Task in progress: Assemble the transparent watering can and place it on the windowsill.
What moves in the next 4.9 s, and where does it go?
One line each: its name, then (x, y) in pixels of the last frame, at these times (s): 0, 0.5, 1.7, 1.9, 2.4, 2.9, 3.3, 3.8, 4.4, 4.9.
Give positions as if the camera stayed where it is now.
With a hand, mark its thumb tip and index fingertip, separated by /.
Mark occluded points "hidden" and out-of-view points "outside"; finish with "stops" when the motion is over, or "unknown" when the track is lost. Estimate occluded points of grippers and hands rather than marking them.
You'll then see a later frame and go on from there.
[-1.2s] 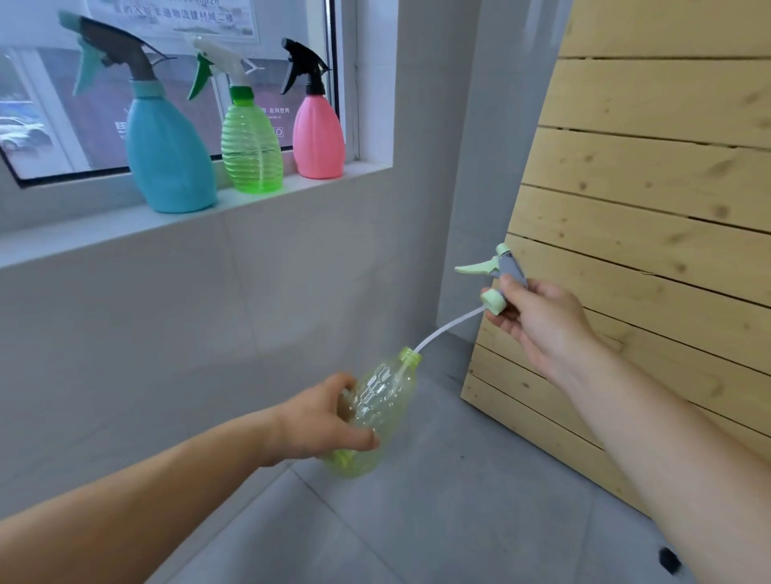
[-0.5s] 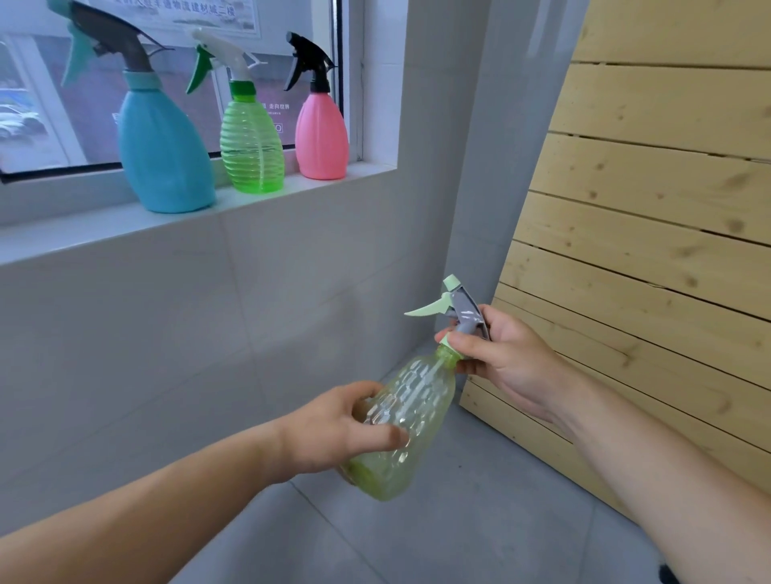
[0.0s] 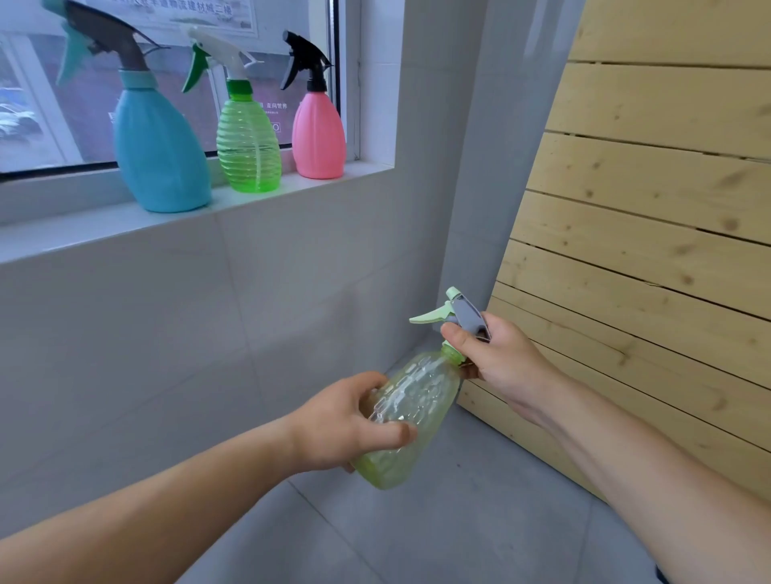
transparent yellow-green bottle: (411, 415) (410, 410) (408, 390) (406, 389) (410, 391) (415, 381) (393, 351) (238, 250) (7, 137) (1, 152)
gray and pale green spray head with tube: (463, 315) (465, 313) (466, 308) (461, 304) (458, 284) (462, 281) (413, 245) (217, 77) outside outside
left hand: (416, 434)/(401, 411) (416, 435)/(402, 399) (421, 426)/(395, 372) (419, 423)/(392, 370) (424, 417)/(399, 395) (432, 408)/(401, 376) (406, 351)/(391, 345) (226, 265)/(228, 232) (6, 149)/outside (5, 156)/outside
right hand: (442, 325)/(441, 323) (441, 322)/(441, 319) (444, 315)/(442, 324) (443, 325)/(438, 322) (452, 310)/(440, 304) (452, 304)/(444, 303) (424, 326)/(412, 327) (262, 261)/(265, 228) (17, 141)/(42, 103) (27, 153)/(37, 124)

